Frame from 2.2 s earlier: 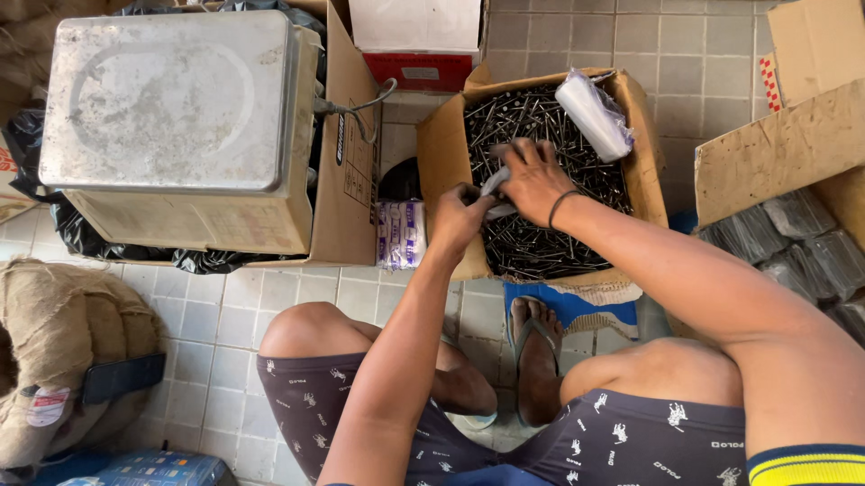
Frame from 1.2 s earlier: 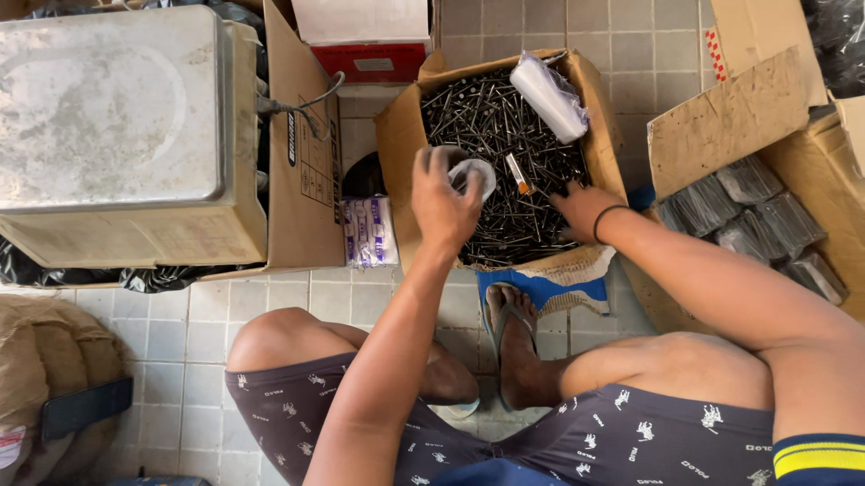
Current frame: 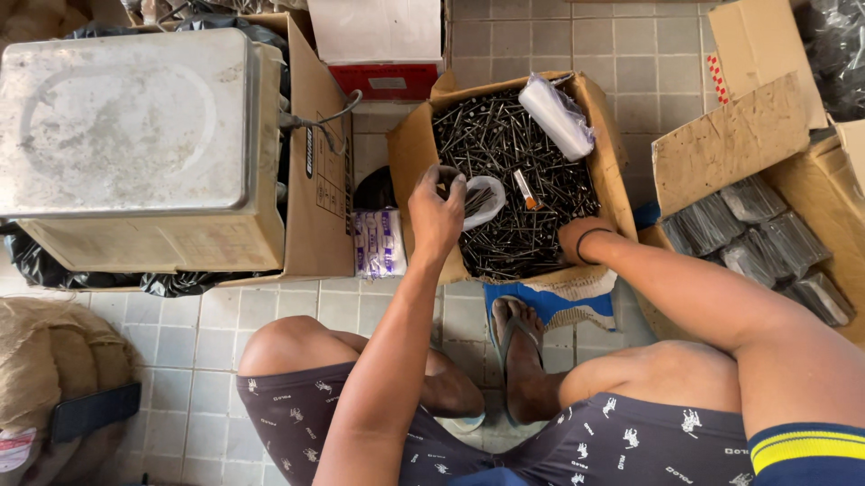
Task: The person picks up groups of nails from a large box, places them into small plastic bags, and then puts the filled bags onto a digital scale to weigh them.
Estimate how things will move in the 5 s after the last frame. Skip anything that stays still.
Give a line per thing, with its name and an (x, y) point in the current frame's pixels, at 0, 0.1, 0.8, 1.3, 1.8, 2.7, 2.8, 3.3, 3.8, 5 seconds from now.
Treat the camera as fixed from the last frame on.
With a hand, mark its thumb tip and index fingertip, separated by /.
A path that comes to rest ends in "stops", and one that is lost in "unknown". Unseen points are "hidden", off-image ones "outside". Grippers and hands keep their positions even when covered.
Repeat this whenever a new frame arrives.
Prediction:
bunch of nails: hidden hidden (566, 229) (534, 217) (508, 167) (489, 208) (486, 209) (479, 196) (471, 213) (489, 165)
left hand: (461, 181)/(463, 181) (452, 183)/(456, 181) (471, 183)/(475, 181) (555, 257)/(541, 208) (510, 194)/(512, 213) (495, 182)/(508, 214) (491, 186)/(505, 212) (457, 165)/(503, 210) (434, 162)/(497, 199) (498, 193)/(491, 199)
right hand: (567, 259)/(576, 260) (571, 257)/(579, 256) (574, 241)/(588, 237) (540, 228)/(563, 230) (525, 159)/(520, 189) (465, 152)/(463, 156) (456, 146)/(455, 163) (475, 169)/(467, 141) (453, 180)/(474, 189) (468, 143)/(482, 143)

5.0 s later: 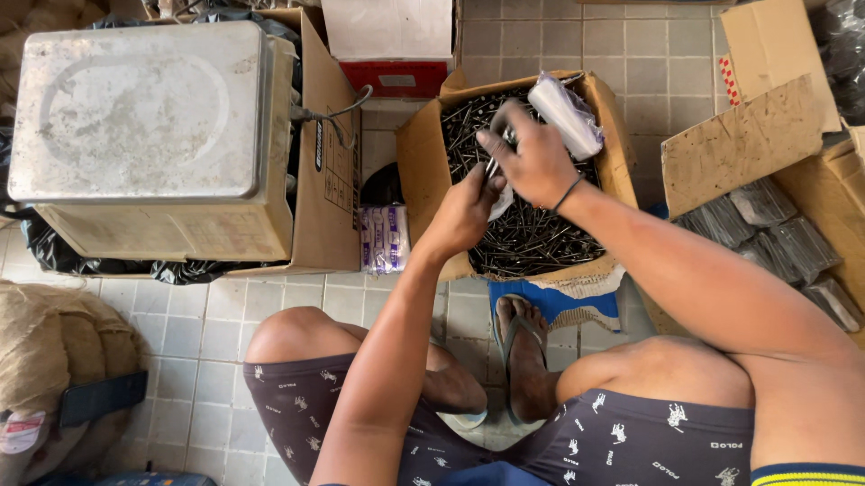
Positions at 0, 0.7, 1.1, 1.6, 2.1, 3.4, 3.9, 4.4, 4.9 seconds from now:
small clear plastic bag: (501, 203) (501, 203) (480, 201) (476, 190) (481, 182) (487, 187) stops
bunch of nails: (497, 157) (491, 154) (481, 178) hidden hidden hidden hidden hidden hidden
bunch of nails: hidden hidden hidden hidden hidden hidden (568, 206) (529, 195) (513, 211)
left hand: (506, 185)/(499, 192) (497, 195)/(481, 182) (482, 206)/(471, 210) (474, 198)/(471, 198) (464, 187)/(465, 187) (462, 174)/(460, 176) (480, 176)/(480, 178) (542, 215)/(536, 226) (522, 203)/(529, 212)
right hand: (478, 134)/(491, 135) (477, 159)/(477, 166) (465, 183)/(472, 177) (487, 197)/(488, 199) (502, 179)/(505, 171) (564, 238)/(549, 237) (583, 216)/(570, 216) (525, 193)/(522, 194) (570, 177)/(561, 158)

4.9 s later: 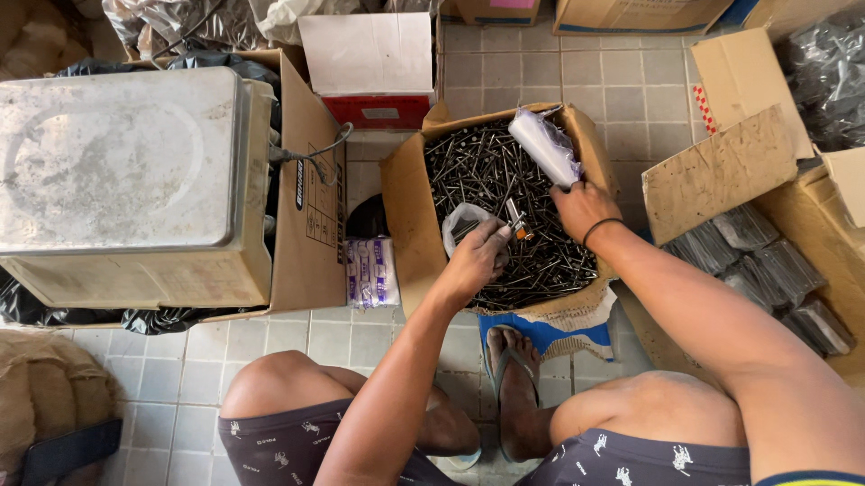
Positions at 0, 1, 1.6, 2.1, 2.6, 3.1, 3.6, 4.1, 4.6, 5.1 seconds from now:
bunch of nails: (501, 243) (487, 226) (479, 205) (478, 214) (465, 230) (462, 239) (475, 208) (469, 193) (487, 201) hidden
left hand: (510, 235)/(518, 244) (485, 225)/(494, 234) (471, 210)/(484, 215) (468, 207)/(490, 219) (457, 204)/(477, 220) (444, 204)/(471, 230) (468, 205)/(480, 233) (463, 207)/(477, 229) (459, 228)/(429, 229) (462, 236)/(454, 228)
right hand: (557, 206)/(548, 187) (559, 212)/(539, 197) (548, 245)/(542, 240) (471, 221)/(480, 181) (464, 221)/(457, 188) (455, 211)/(461, 212) (470, 175)/(479, 176) (455, 208)/(467, 210) (474, 196)/(479, 201) (469, 230)/(471, 232)

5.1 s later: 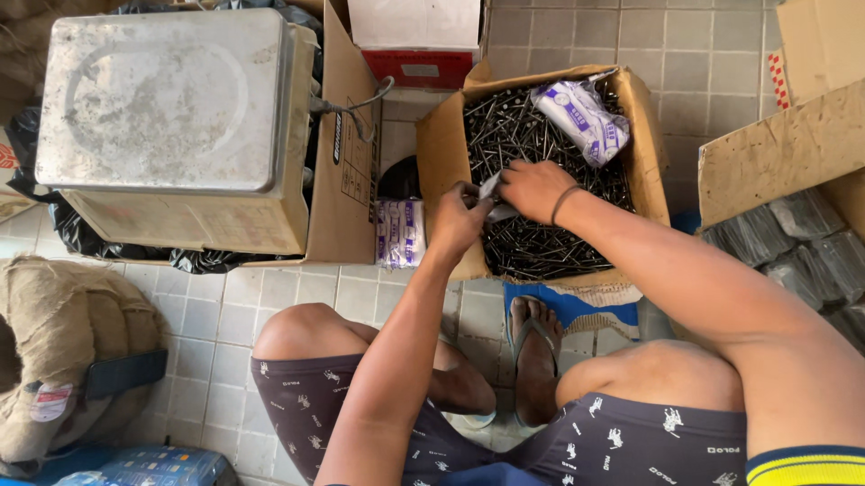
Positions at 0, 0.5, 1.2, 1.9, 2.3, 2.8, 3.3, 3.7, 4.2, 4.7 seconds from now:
bunch of nails: hidden hidden hidden hidden hidden (610, 213) (580, 230) (548, 192) (527, 195) (516, 213)
left hand: (493, 201)/(485, 193) (504, 192)/(464, 178) (562, 215)/(559, 210) (550, 216)/(550, 213) (550, 221)/(551, 215) (563, 221)/(560, 215) (600, 253)/(575, 254) (558, 205)/(559, 212) (547, 196)/(545, 202) (536, 196)/(538, 203)
right hand: (500, 196)/(502, 199) (562, 185)/(572, 173) (603, 227)/(600, 186) (599, 217)/(613, 193) (601, 217)/(607, 210) (613, 212)/(621, 203) (580, 236)/(580, 231) (560, 159)/(564, 156) (533, 170)/(522, 168) (505, 187)/(499, 178)

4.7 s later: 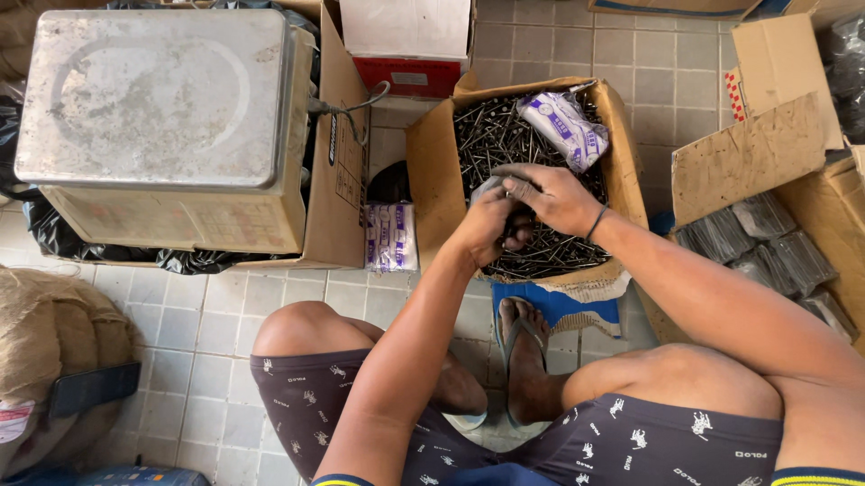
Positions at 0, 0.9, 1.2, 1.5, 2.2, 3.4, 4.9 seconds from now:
small clear plastic bag: (484, 192) (484, 192) (484, 192) (484, 192) hidden (490, 199) (517, 209)
bunch of nails: (511, 209) (504, 190) (508, 183) (496, 173) (495, 186) hidden hidden
left hand: (529, 193)/(531, 200) (519, 189)/(522, 190) (522, 201)/(517, 208) (496, 194)/(497, 209) (491, 210)/(500, 226) (487, 207)/(478, 206) (496, 206)/(483, 200)
right hand: (503, 183)/(494, 176) (501, 248)/(492, 165) (507, 183)/(514, 167) (493, 187)/(491, 179) (489, 198)/(489, 191) (490, 198)/(492, 199) (581, 250)/(575, 205)

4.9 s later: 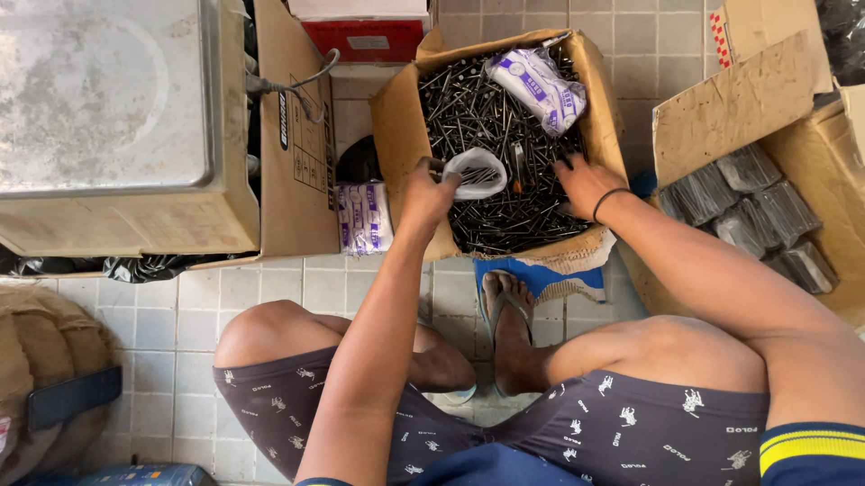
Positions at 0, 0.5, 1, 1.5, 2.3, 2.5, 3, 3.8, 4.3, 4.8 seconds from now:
small clear plastic bag: (474, 174) (474, 174) (474, 174) (474, 174) (474, 174) (474, 174) (474, 174) (458, 189) (472, 178) (409, 163)
bunch of nails: hidden hidden (554, 172) (501, 166) (464, 165) (462, 163) (445, 159) hidden hidden hidden
left hand: (465, 178)/(452, 171) (469, 168)/(443, 175) (438, 130)/(445, 138) (512, 185)/(516, 175) (461, 160)/(472, 190) (461, 157)/(479, 170) (444, 157)/(458, 182) (463, 197)/(457, 194) (468, 185)/(462, 187) (395, 154)/(390, 152)
right hand: (559, 215)/(551, 168) (552, 205)/(542, 206) (570, 165)/(554, 158) (507, 156)/(497, 152) (455, 149)/(462, 147) (455, 139)/(464, 145) (432, 175)/(440, 168) (465, 191)/(466, 191) (477, 183)/(499, 172) (465, 127)/(466, 121)

